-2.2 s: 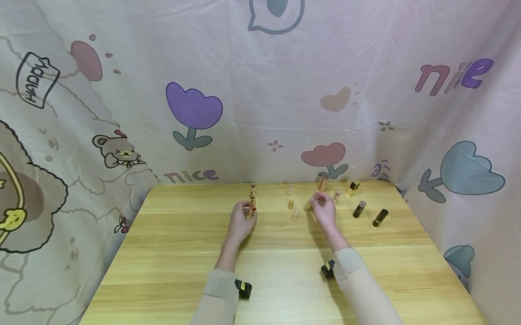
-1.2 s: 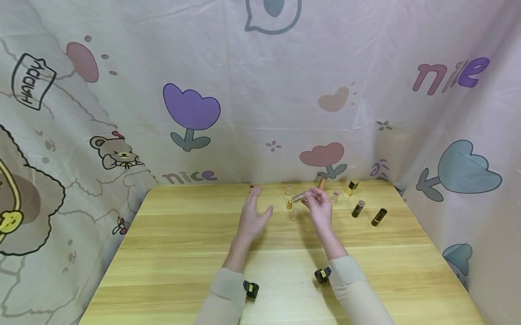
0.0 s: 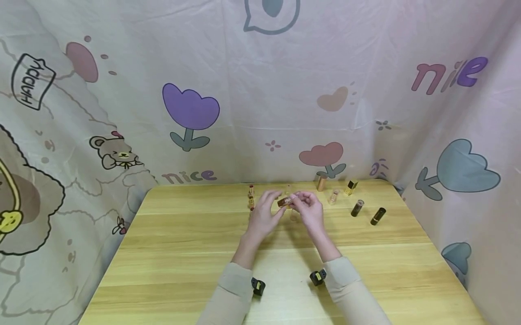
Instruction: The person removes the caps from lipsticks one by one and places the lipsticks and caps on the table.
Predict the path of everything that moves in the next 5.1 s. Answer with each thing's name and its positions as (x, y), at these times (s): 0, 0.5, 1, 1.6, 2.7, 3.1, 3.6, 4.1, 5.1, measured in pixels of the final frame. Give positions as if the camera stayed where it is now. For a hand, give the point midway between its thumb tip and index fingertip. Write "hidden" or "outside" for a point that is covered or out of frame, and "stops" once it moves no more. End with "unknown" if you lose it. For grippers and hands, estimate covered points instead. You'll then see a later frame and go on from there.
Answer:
rose-gold lipstick: (283, 202) (282, 203) (283, 204) (278, 204) (267, 201) (264, 203) (257, 205) (249, 209) (249, 217)
clear lipstick cap: (290, 200) (289, 201) (289, 201) (308, 196) (306, 205) (302, 213) (300, 219) (299, 222) (301, 225)
left hand: (280, 201) (280, 205) (279, 207) (271, 208) (261, 205) (258, 207) (252, 209) (246, 212) (245, 221)
right hand: (289, 196) (288, 197) (289, 197) (306, 190) (301, 204) (298, 211) (296, 218) (295, 225) (296, 227)

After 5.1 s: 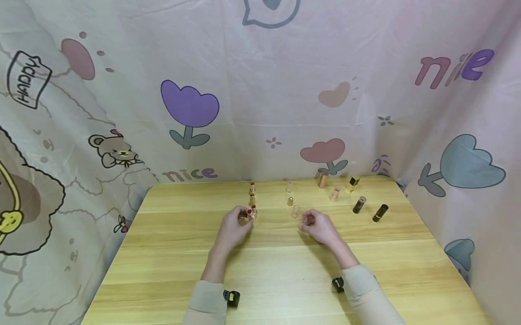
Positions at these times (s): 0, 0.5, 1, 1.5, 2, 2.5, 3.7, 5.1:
pink-gold lipstick: (335, 194) (335, 194) (335, 194) (335, 194) (335, 194) (334, 194) (316, 197) (285, 202)
clear lipstick cap: (337, 190) (337, 190) (337, 190) (337, 190) (337, 190) (337, 189) (324, 193) (294, 197)
left hand: (246, 219) (248, 224) (250, 226) (250, 227) (250, 227) (250, 227) (252, 213) (279, 201)
right hand: (297, 224) (299, 217) (323, 194) (339, 191) (336, 188) (333, 187) (325, 189) (294, 193)

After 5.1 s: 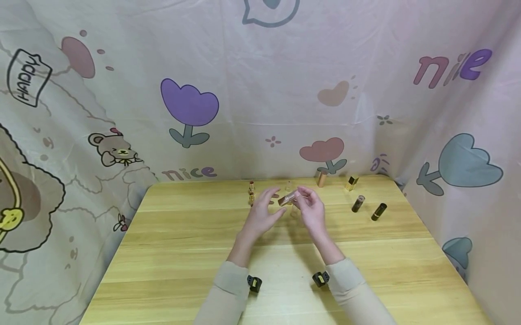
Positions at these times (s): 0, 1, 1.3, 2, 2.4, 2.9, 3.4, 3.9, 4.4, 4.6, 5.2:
pink-gold lipstick: (284, 200) (282, 203) (283, 202) (276, 200) (270, 202) (263, 205) (257, 209) (254, 214) (253, 219) (253, 223) (253, 231)
clear lipstick cap: (293, 196) (290, 197) (292, 196) (306, 195) (307, 200) (307, 209) (306, 221) (305, 230) (305, 234) stops
left hand: (278, 200) (280, 204) (280, 204) (270, 204) (264, 205) (259, 208) (253, 213) (249, 217) (247, 223) (248, 227) (251, 238)
right hand: (293, 192) (290, 193) (291, 194) (306, 190) (305, 196) (305, 206) (302, 220) (300, 233) stops

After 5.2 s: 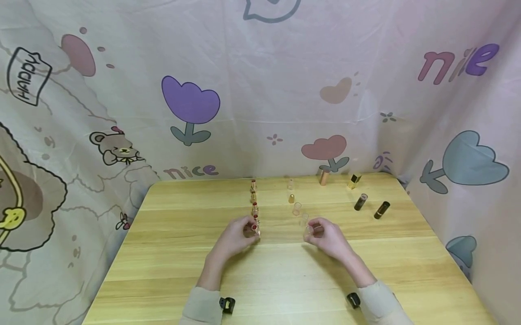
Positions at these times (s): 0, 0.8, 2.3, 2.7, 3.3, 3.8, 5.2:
copper lipstick: (324, 179) (324, 179) (322, 179) (321, 182) (315, 183) (310, 183) (291, 195)
copper lipstick cap: (326, 172) (326, 172) (325, 173) (325, 175) (321, 178) (317, 178) (301, 191)
left hand: (253, 237) (252, 241) (253, 242) (253, 242) (253, 242) (254, 241) (265, 204)
right hand: (303, 233) (331, 187) (322, 169) (321, 172) (318, 173) (315, 173) (298, 188)

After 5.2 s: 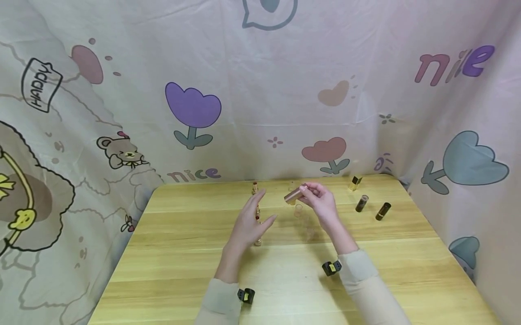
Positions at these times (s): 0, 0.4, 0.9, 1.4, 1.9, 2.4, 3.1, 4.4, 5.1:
copper lipstick: (291, 196) (286, 203) (280, 207) (281, 207) (282, 207) (283, 207) (270, 206) (254, 226) (255, 241)
copper lipstick cap: (300, 191) (294, 197) (289, 203) (290, 202) (292, 202) (293, 201) (307, 197) (309, 229) (312, 244)
left hand: (265, 204) (275, 202) (279, 209) (279, 210) (279, 210) (279, 211) (263, 210) (250, 230) (250, 247)
right hand: (298, 189) (292, 195) (287, 200) (288, 201) (289, 202) (290, 203) (307, 197) (305, 231) (305, 249)

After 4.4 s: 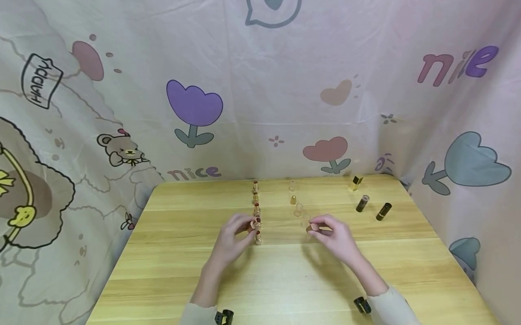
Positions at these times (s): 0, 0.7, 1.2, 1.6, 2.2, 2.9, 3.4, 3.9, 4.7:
copper lipstick: (255, 225) (255, 240) (255, 247) (256, 250) stops
copper lipstick cap: (310, 228) (313, 244) (313, 248) stops
left hand: (251, 229) (251, 246) (252, 254) (252, 257) (253, 258) (253, 258) (254, 258) (253, 256) (254, 234)
right hand: (306, 231) (306, 248) (306, 253) (306, 254) (308, 238) (356, 201) (365, 198) (364, 200) (354, 200)

